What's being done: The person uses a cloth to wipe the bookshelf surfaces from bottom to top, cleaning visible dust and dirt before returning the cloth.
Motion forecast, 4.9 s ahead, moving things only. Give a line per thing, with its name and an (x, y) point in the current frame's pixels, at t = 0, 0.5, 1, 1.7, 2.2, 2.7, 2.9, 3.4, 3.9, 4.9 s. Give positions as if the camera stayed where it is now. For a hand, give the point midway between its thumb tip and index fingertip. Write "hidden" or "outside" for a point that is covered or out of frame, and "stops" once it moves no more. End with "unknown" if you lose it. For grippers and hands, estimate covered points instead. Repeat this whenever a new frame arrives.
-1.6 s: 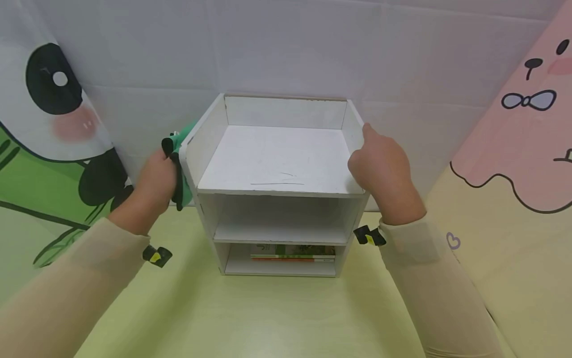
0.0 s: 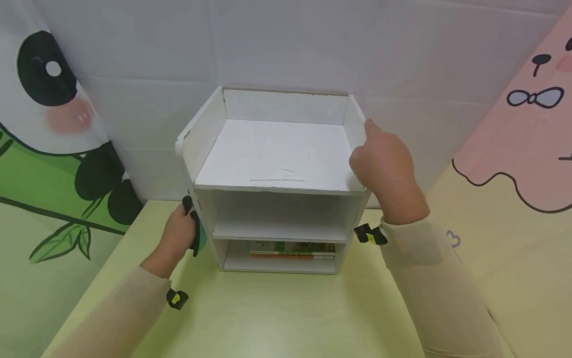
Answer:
green cloth with black trim: (197, 229) (200, 239) (204, 252) (208, 268) (205, 281) (200, 301) (214, 309) (247, 301) (302, 285) (315, 306)
left hand: (191, 204) (195, 216) unknown
right hand: (360, 134) (360, 134) (360, 135) (361, 134) (359, 134) (376, 203) (355, 252) (327, 299) (296, 294) (302, 302)

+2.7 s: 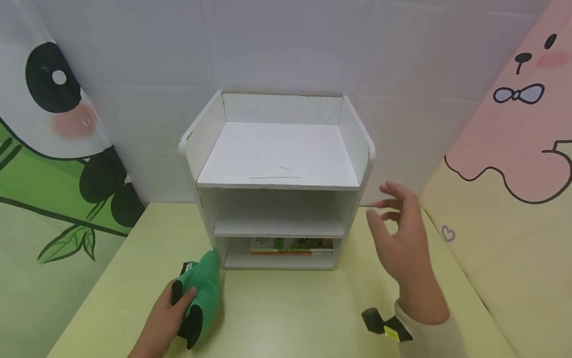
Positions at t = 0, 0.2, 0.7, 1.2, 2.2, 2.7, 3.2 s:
green cloth with black trim: (201, 297) (214, 304) (245, 295) (297, 277) (310, 298) (320, 297) (319, 289)
left hand: (187, 277) (200, 286) (232, 280) (281, 285) (298, 312) (282, 312) (264, 311)
right hand: (365, 197) (346, 245) (321, 290) (291, 286) (298, 294) (316, 298) (319, 292)

